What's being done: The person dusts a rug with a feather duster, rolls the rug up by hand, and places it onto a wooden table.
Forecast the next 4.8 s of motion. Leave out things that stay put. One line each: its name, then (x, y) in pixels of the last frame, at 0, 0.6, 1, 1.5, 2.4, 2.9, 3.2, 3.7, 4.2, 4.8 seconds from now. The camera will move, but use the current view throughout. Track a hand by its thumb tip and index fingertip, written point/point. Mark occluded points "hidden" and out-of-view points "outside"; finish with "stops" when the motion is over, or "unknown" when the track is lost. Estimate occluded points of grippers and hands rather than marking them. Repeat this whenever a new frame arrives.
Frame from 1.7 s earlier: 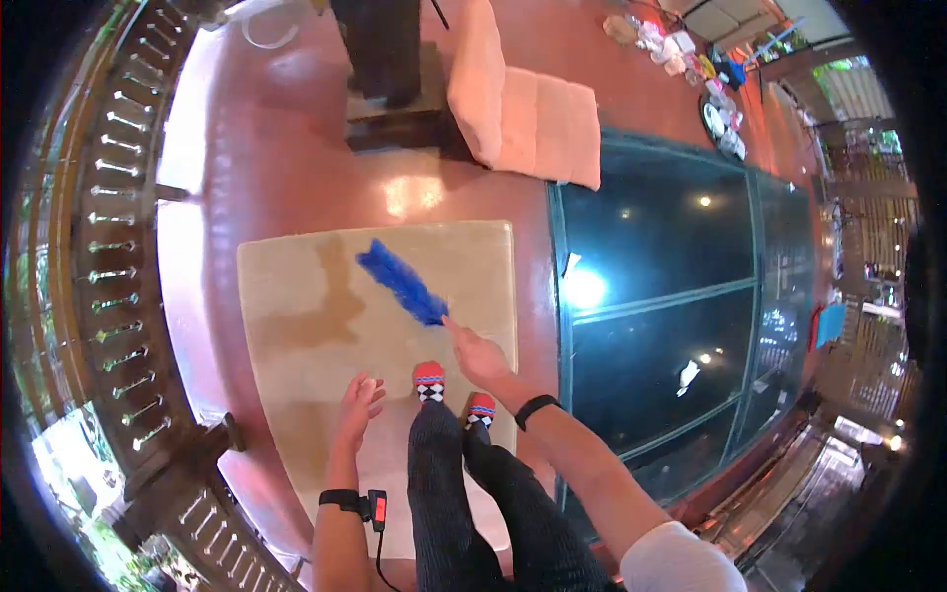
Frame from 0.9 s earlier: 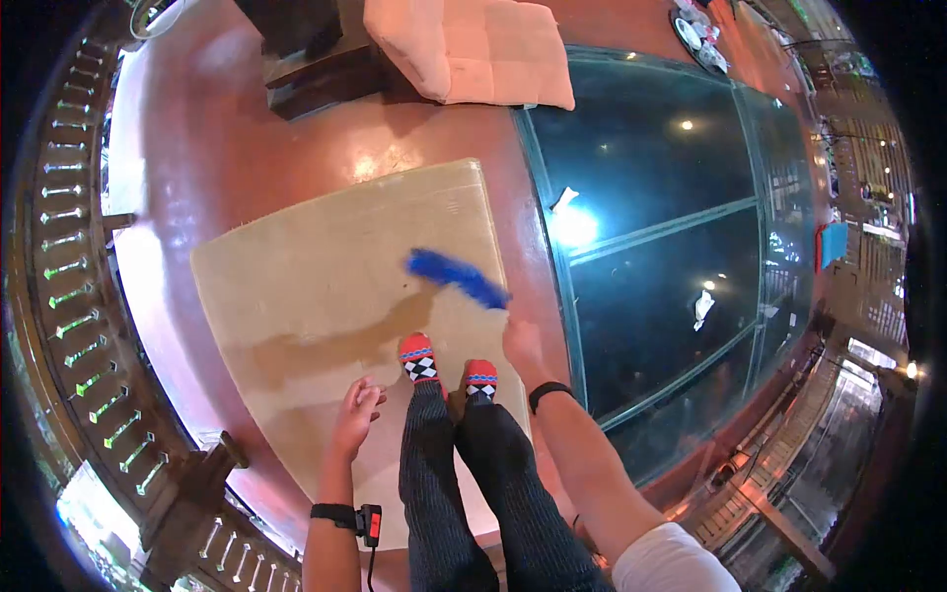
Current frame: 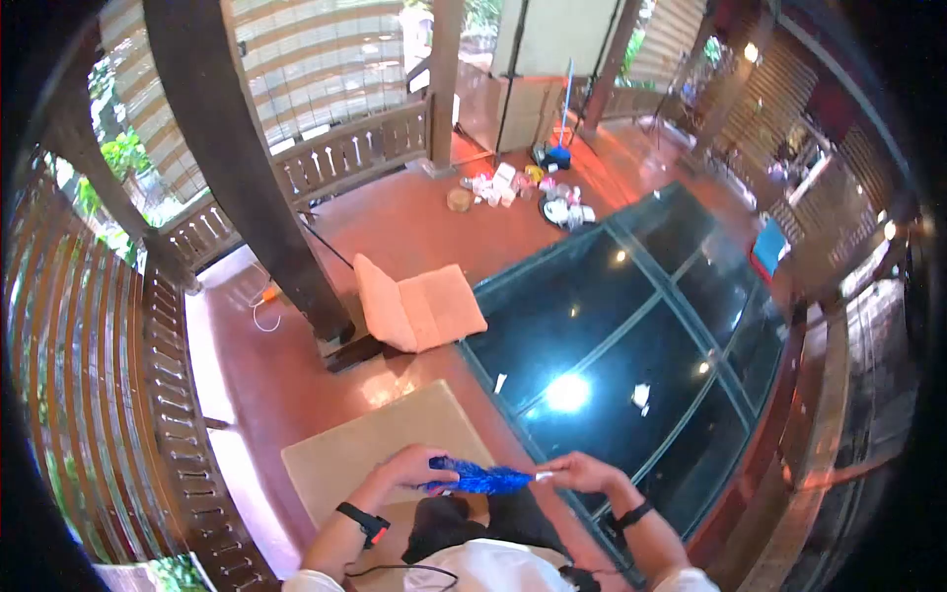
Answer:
blue feather duster: (487, 478) (543, 409) (503, 387) (487, 330) (442, 279) (436, 315) stops
beige rug: (382, 451) (382, 451) (382, 451) (382, 451) (382, 451) (382, 451) (382, 451) (382, 451) (438, 503) (460, 504)
left hand: (460, 479)/(458, 464) (532, 409)/(533, 388) (509, 394)/(494, 382) (480, 371)/(458, 373) (552, 334)/(541, 341) (562, 355)/(553, 363) (565, 391)/(558, 396) (544, 428)/(542, 432) (530, 438)/(528, 442) (523, 424)/(523, 423)
right hand: (545, 478)/(535, 470) (624, 407)/(611, 401) (569, 342)/(556, 337) (540, 281)/(529, 277) (491, 260)/(477, 254) (518, 298)/(505, 297) (503, 308)/(501, 308) (435, 372)/(430, 373) (420, 395)/(418, 388) (467, 418)/(469, 419)

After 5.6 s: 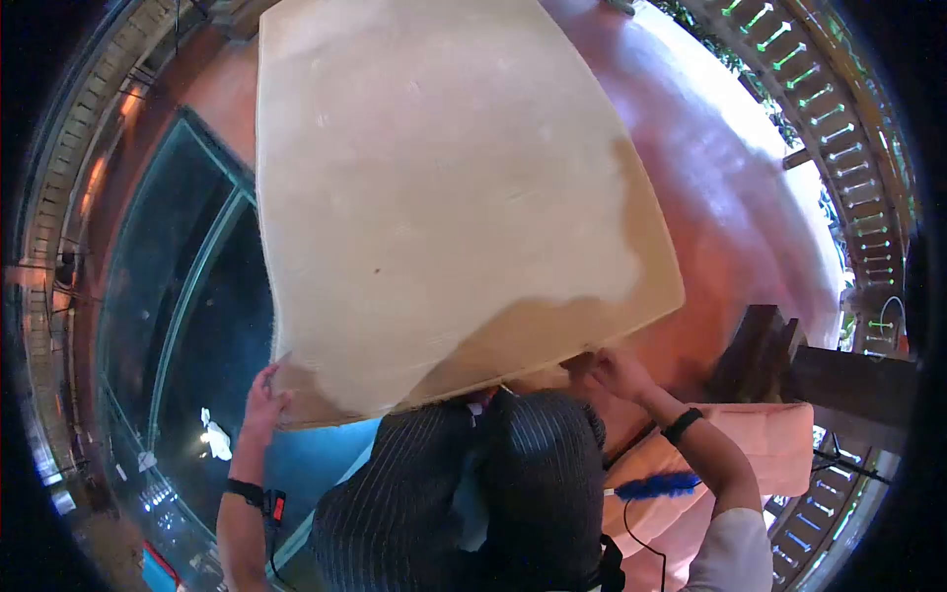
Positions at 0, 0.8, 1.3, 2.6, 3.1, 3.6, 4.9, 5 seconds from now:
beige rug: (444, 178) (439, 212) (440, 197) (447, 210) (441, 227) (447, 215) (427, 198) (422, 189)
left hand: (295, 396)/(282, 366) (380, 397)/(376, 376) (418, 382)/(427, 332) (392, 382)/(406, 349) (378, 384)/(386, 360) (375, 364)/(382, 314) (323, 329)/(364, 265) (298, 333)/(343, 253)
right hand: (589, 381)/(589, 360) (567, 327)/(564, 315) (556, 275)/(553, 266) (535, 353)/(527, 326) (526, 359)/(519, 311) (529, 351)/(514, 304) (550, 286)/(488, 236) (569, 283)/(496, 228)

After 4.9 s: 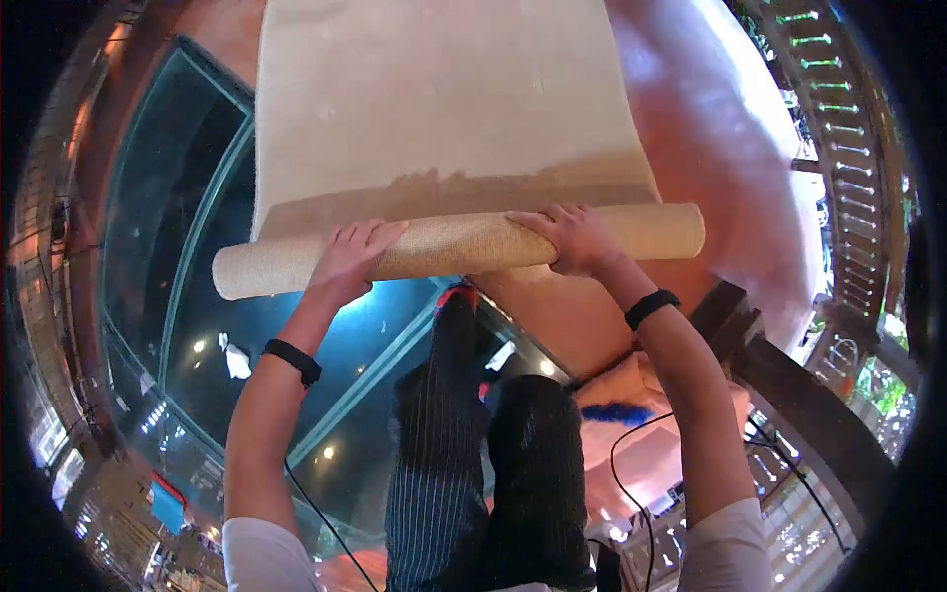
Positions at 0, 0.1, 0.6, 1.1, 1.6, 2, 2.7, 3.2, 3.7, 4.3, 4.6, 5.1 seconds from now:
beige rug: (447, 141) (442, 132) (475, 209) (507, 299) (490, 282) (490, 174) hidden hidden (448, 279) (423, 332) stops
left hand: (361, 275)/(401, 226) (348, 289)/(392, 227) (360, 472)/(380, 364) (439, 523)/(430, 451) (450, 517)/(451, 445) (320, 476)/(302, 379) unknown
right hand: (553, 258)/(512, 214) (570, 268)/(522, 220) (629, 441)/(582, 370) (644, 485)/(593, 422) (608, 471)/(585, 426) (626, 378)/(600, 340) unknown

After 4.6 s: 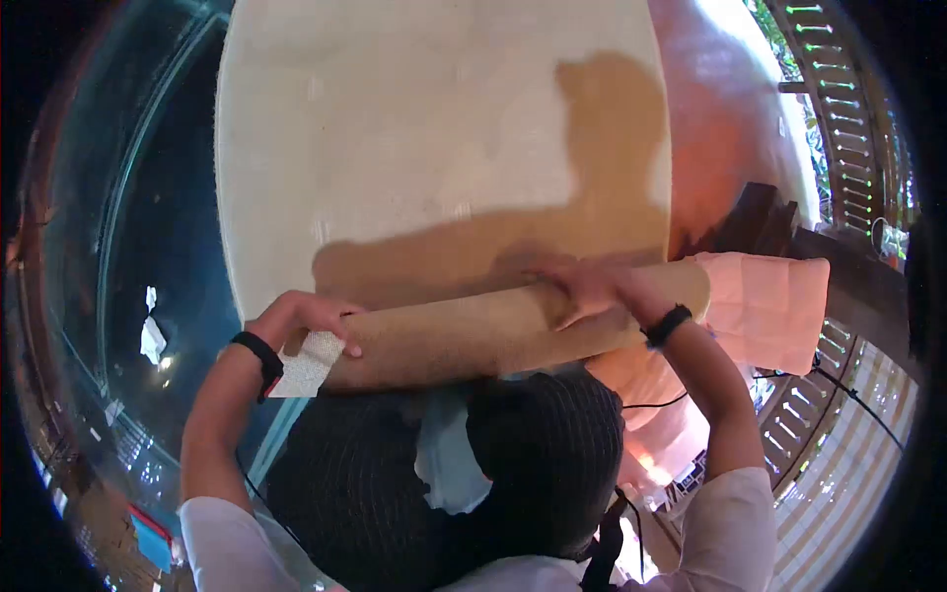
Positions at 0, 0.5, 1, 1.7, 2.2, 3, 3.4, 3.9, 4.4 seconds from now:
beige rug: (447, 200) (452, 196) (439, 185) (465, 166) (463, 138) (446, 95) (470, 85) (463, 62) (455, 87)
left hand: (356, 359)/(369, 331) (348, 390)/(363, 315) (330, 361)/(366, 294) (342, 375)/(364, 306) (324, 322)/(369, 225) (315, 273)/(333, 183) (327, 279)/(334, 185) (329, 227)/(330, 129) (324, 245)/(332, 166)
right hand: (560, 328)/(525, 269) (540, 355)/(520, 298) (551, 338)/(512, 275) (530, 336)/(509, 266) (546, 311)/(520, 252) (537, 263)/(508, 194) (545, 232)/(511, 145) (538, 201)/(502, 136) (540, 214)/(508, 162)

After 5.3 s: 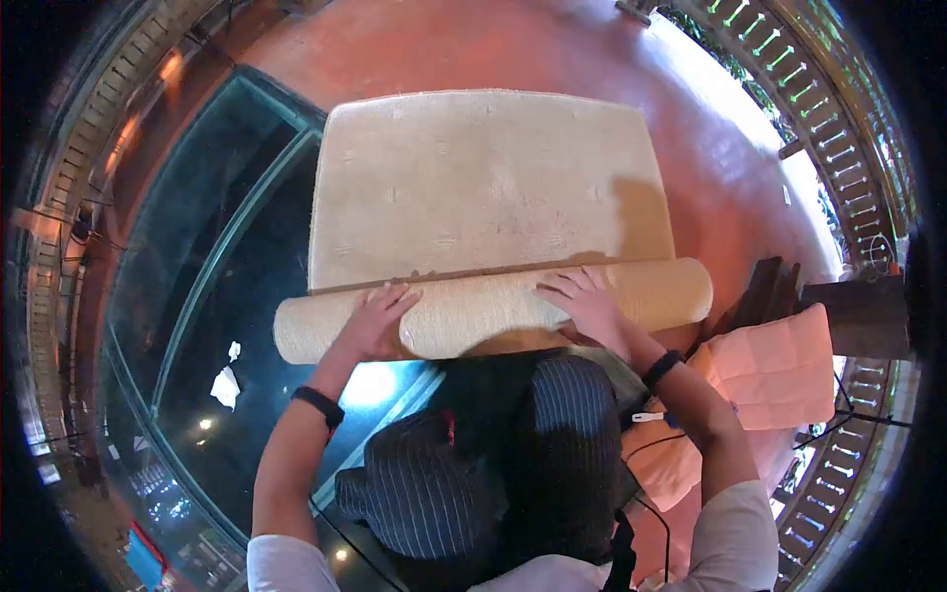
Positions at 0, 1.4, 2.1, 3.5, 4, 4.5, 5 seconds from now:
beige rug: (491, 249) (508, 222) (505, 233) (481, 271) (473, 256) (473, 238) (481, 219)
left hand: (399, 360)/(417, 292) (401, 307)/(411, 249) (393, 302)/(410, 253) (406, 364)/(430, 290) (401, 343)/(421, 271) (400, 314)/(412, 234) (420, 285)/(427, 217)
right hand: (566, 323)/(538, 288) (563, 292)/(543, 233) (567, 295)/(547, 256) (551, 324)/(548, 276) (549, 299)/(520, 232) (544, 266)/(524, 205) (536, 245)/(503, 198)

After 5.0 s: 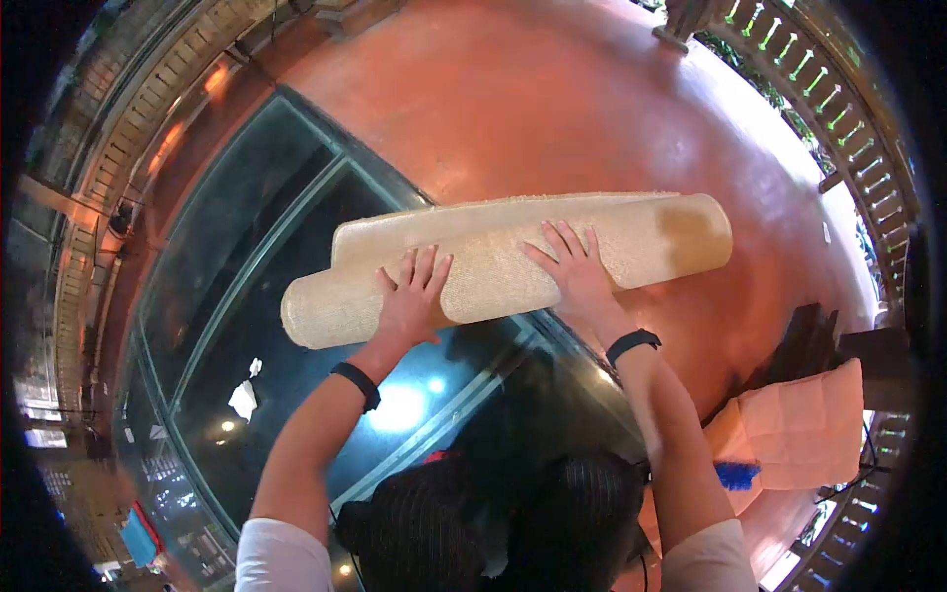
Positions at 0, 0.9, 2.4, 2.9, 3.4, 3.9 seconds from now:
beige rug: (503, 263) (533, 319) (577, 340) (789, 143) hidden hidden
left hand: (437, 327)/(447, 258) (424, 367)/(447, 311) (544, 324)/(534, 287) (702, 99)/(583, 82) unknown
right hand: (560, 294)/(526, 243) (557, 362)/(527, 307) (697, 370)/(655, 346) (907, 331)/(798, 265) unknown

